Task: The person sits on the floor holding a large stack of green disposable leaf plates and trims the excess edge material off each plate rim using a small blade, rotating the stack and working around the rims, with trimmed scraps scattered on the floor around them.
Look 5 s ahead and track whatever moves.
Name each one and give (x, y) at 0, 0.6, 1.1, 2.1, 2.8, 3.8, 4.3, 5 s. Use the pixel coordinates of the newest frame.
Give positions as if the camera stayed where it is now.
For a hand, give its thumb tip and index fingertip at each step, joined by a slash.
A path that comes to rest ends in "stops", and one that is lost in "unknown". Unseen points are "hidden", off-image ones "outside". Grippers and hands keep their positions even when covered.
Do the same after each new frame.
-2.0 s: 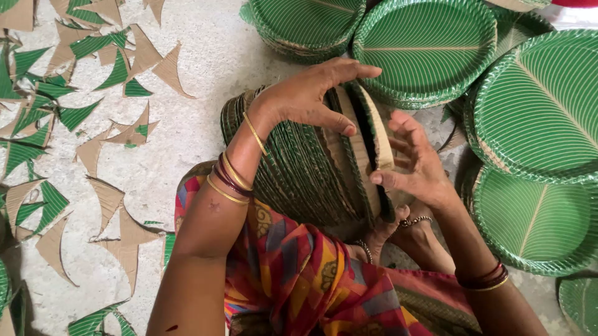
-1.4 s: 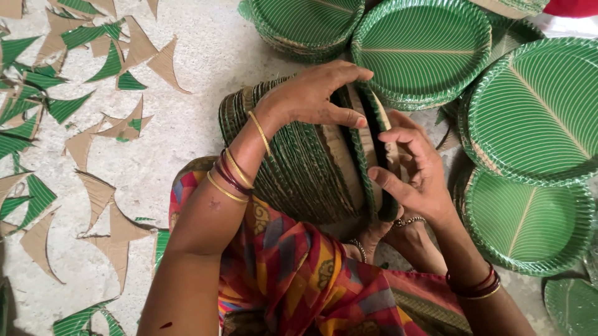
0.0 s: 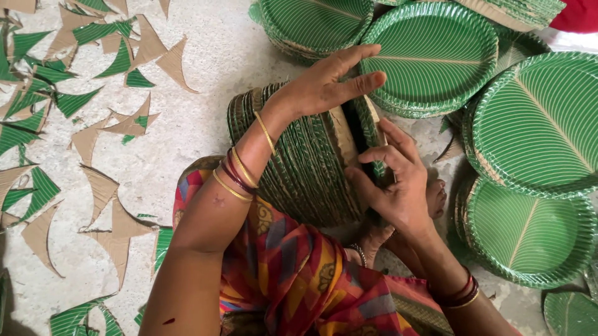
small bundle of green leaf plates: (372, 145) (367, 143) (373, 142) (378, 136) (376, 138) (368, 138) (369, 137) (360, 136)
left hand: (375, 87)/(374, 46) (371, 95)/(372, 45) (372, 88)/(374, 40) (372, 92)/(384, 38) (371, 93)/(381, 45) stops
right hand: (353, 173)/(364, 157) (347, 176)/(359, 160) (371, 166)/(365, 156) (360, 166)/(373, 145) (374, 163)/(385, 133) (364, 162)/(367, 154) (345, 167)/(353, 152) (337, 173)/(347, 158)

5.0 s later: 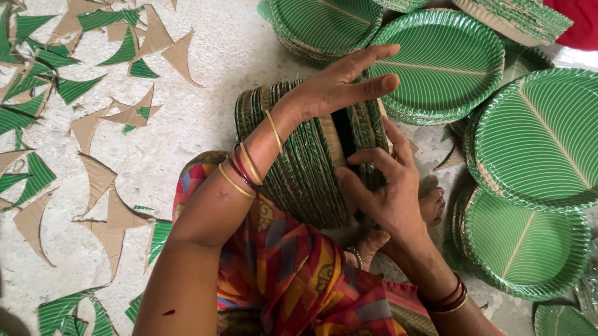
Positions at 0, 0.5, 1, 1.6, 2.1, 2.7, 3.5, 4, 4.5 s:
stack of green leaf plates: (295, 157) (293, 158) (293, 160) (290, 156) (290, 155) (284, 153) (283, 153) (286, 155) (297, 154)
small bundle of green leaf plates: (369, 138) (371, 138) (363, 138) (360, 134) (362, 131) (351, 127) (350, 126) (352, 126) (425, 135)
left hand: (381, 94)/(392, 46) (380, 93)/(391, 44) (383, 86)/(394, 34) (316, 133)/(322, 61) (311, 138)/(332, 60) (312, 131)/(321, 56) (317, 124)/(307, 56) (314, 127)/(311, 59) (303, 128)/(310, 84)
right hand: (344, 174)/(356, 160) (361, 173)/(357, 153) (356, 174)/(349, 159) (342, 171)/(349, 157) (334, 175)/(353, 151) (330, 171)/(337, 155) (329, 170)/(341, 157) (349, 164)/(354, 148) (479, 131)/(487, 112)

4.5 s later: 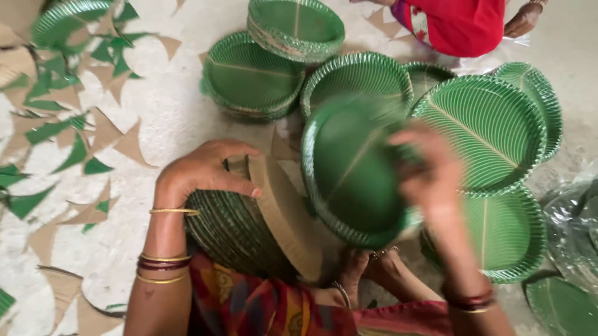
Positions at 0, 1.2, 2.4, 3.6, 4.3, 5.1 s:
stack of green leaf plates: (257, 219) (266, 213) (287, 210) (279, 215) stops
small bundle of green leaf plates: (360, 173) (408, 48) hidden hidden hidden hidden
left hand: (254, 195)/(254, 154) (277, 182)/(271, 134) (273, 177)/(272, 146) (276, 174)/(277, 144) (278, 172)/(281, 145) (279, 174)/(282, 145)
right hand: (403, 157)/(401, 142) (300, 197)/(298, 153) (303, 203)/(304, 163) (317, 189)/(318, 170) (325, 183)/(325, 167) (312, 186)/(304, 180)

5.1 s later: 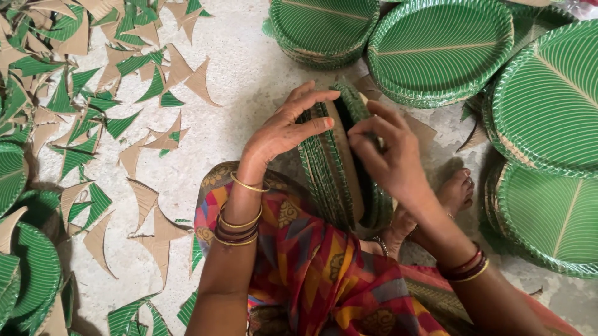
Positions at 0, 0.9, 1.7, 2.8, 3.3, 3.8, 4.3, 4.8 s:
stack of green leaf plates: (327, 170) (324, 170) (327, 171) (324, 172) (323, 174) (321, 177) (321, 178) (317, 162)
small bundle of green leaf plates: (366, 157) (354, 157) (354, 154) (352, 155) (351, 157) (347, 158) (346, 158) (414, 145)
left hand: (331, 124)/(335, 95) (329, 122)/(332, 94) (324, 122)/(331, 88) (325, 125)/(330, 88) (325, 125)/(328, 88) (325, 126)/(327, 91) (322, 125)/(325, 91) (295, 120)/(312, 83)
right hand: (364, 138)/(356, 131) (345, 150)/(346, 134) (336, 150)/(346, 134) (335, 147)/(341, 138) (351, 145)/(341, 139) (337, 148)/(344, 136) (338, 149)/(335, 143) (433, 139)/(444, 87)

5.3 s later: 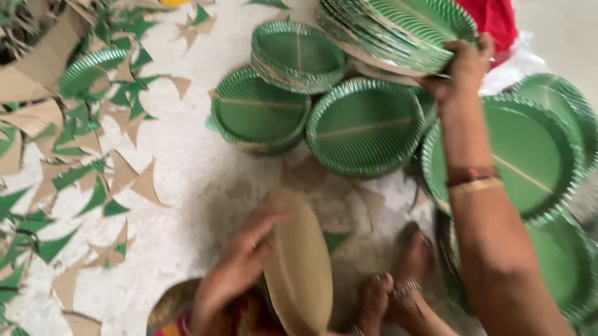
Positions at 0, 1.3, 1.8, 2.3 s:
stack of green leaf plates: (297, 261) hidden hidden (582, 200)
small bundle of green leaf plates: (397, 30) (392, 76) hidden hidden
right hand: (451, 46)/(480, 31) outside outside outside

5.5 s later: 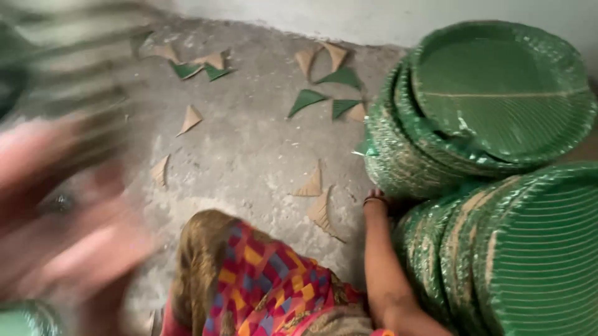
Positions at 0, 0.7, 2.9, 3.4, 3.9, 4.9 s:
tall stack of green leaf plates: (467, 117) (415, 148) (7, 266) outside outside outside
right hand: (384, 197)/(374, 188) (378, 200)/(372, 193) outside unknown

